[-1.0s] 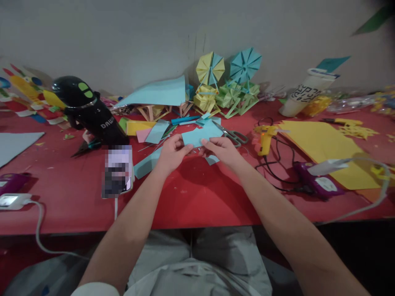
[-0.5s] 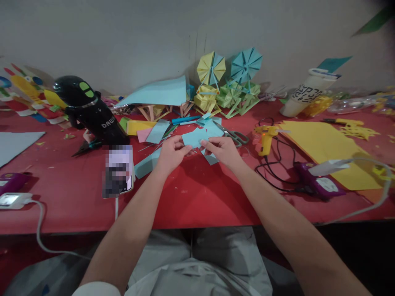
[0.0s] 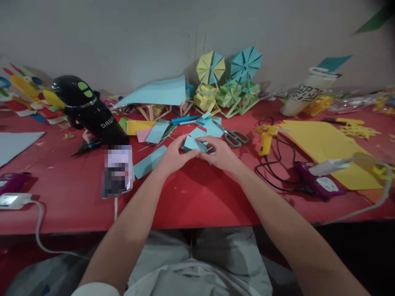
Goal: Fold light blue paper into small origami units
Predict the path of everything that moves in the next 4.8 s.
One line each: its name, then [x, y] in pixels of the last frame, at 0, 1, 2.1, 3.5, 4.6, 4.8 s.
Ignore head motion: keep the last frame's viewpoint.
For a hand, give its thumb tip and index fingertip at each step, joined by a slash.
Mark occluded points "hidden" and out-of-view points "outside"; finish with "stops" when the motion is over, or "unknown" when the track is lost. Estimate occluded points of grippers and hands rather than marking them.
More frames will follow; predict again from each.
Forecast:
creased light blue paper: [194, 144] [199, 144] [200, 157] [199, 152] [196, 140] [196, 141]
left hand: [198, 151]/[193, 136] [189, 149]/[188, 141] [193, 160]/[201, 143] [193, 144]/[195, 149] [186, 136]/[186, 135] [188, 136]/[187, 131]
right hand: [196, 153]/[193, 141] [204, 137]/[211, 137] [207, 138]/[211, 139] [199, 147]/[201, 149] [203, 142]/[201, 143] [205, 143]/[199, 145]

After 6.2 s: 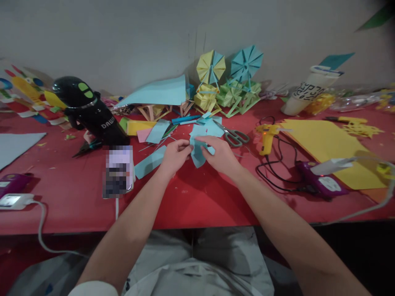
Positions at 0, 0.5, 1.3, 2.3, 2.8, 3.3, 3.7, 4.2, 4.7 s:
creased light blue paper: [197, 151] [200, 153] [198, 153] [196, 146] [192, 140] [191, 143] [190, 144] [191, 148] [190, 148]
left hand: [195, 146]/[193, 147] [198, 150]/[196, 151] [195, 142]/[191, 146] [188, 137]/[188, 140] [184, 137]/[181, 137] [183, 136]/[181, 139] [182, 136]/[181, 139] [193, 139]/[185, 141] [190, 139]/[183, 138]
right hand: [202, 148]/[191, 141] [200, 147]/[198, 148] [197, 148]/[191, 147] unknown

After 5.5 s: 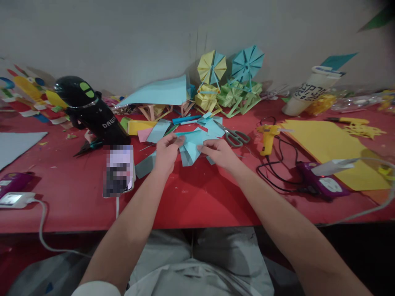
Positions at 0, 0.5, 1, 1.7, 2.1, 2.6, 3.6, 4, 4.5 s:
creased light blue paper: [191, 147] [198, 154] [191, 147] [193, 139] [199, 147] [198, 147] [196, 159] [199, 167] [199, 161]
left hand: [186, 136]/[181, 141] [195, 144]/[195, 138] [187, 136]/[182, 138] [190, 142]/[188, 137] [191, 145]/[194, 142] [197, 145]/[194, 144] [198, 150]/[197, 150] [202, 157]/[201, 147] [199, 152]/[202, 149]
right hand: [196, 147]/[208, 155] [194, 145]/[196, 149] unknown

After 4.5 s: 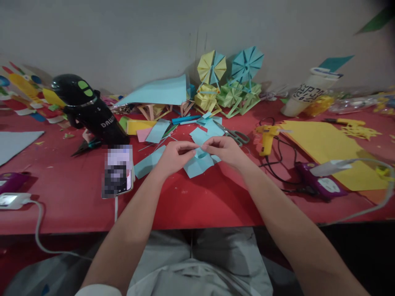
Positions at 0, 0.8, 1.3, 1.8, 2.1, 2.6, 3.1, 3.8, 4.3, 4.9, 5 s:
creased light blue paper: [199, 161] [199, 161] [195, 159] [197, 158] [197, 158] [197, 158] [197, 156] [195, 152] [194, 150] stops
left hand: [198, 152]/[202, 149] [199, 152]/[201, 148] [195, 148]/[195, 143] [192, 149]/[196, 143] [198, 148]/[196, 142] [197, 148]/[196, 143] [194, 149]/[195, 144] [192, 144]/[190, 139] [189, 144]/[188, 138] stops
right hand: [200, 147]/[204, 150] [200, 145]/[204, 149] [195, 153]/[194, 151] [197, 147]/[196, 149] [198, 147]/[197, 149] [196, 148]/[204, 148] [200, 144]/[204, 141] [202, 140]/[204, 147] [203, 144]/[206, 150] stops

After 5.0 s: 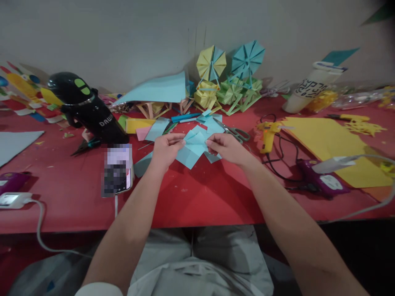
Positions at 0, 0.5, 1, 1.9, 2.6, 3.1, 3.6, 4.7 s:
creased light blue paper: [194, 147] [194, 147] [195, 148] [198, 153] [198, 155] [197, 151] stops
left hand: [187, 141]/[186, 136] [188, 141]/[186, 136] [190, 141]/[189, 135] [194, 146]/[192, 139] [203, 148]/[199, 145] [199, 144]/[195, 142] [200, 144]/[197, 145] [192, 142]/[189, 145]

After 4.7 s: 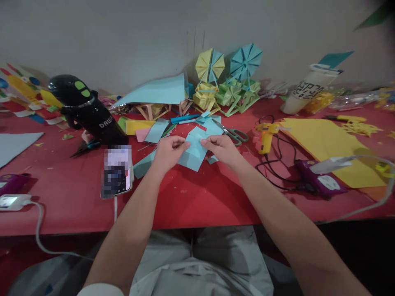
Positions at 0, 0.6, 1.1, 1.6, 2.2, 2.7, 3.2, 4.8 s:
creased light blue paper: [194, 150] [195, 152] [200, 157] [198, 159] [199, 158] [198, 156] [196, 153] [196, 154]
left hand: [191, 143]/[188, 146] [193, 144]/[187, 147] [200, 149]/[194, 151] [195, 143]/[191, 151] [202, 151]/[196, 152] [201, 150]/[194, 150] [198, 147]/[190, 150] [199, 146]/[194, 149]
right hand: [198, 140]/[206, 150] [199, 140]/[204, 147] [195, 144]/[203, 150] [194, 144]/[198, 152] [200, 139]/[203, 149] [199, 139]/[205, 150] [199, 140]/[202, 149] [199, 137]/[201, 144]

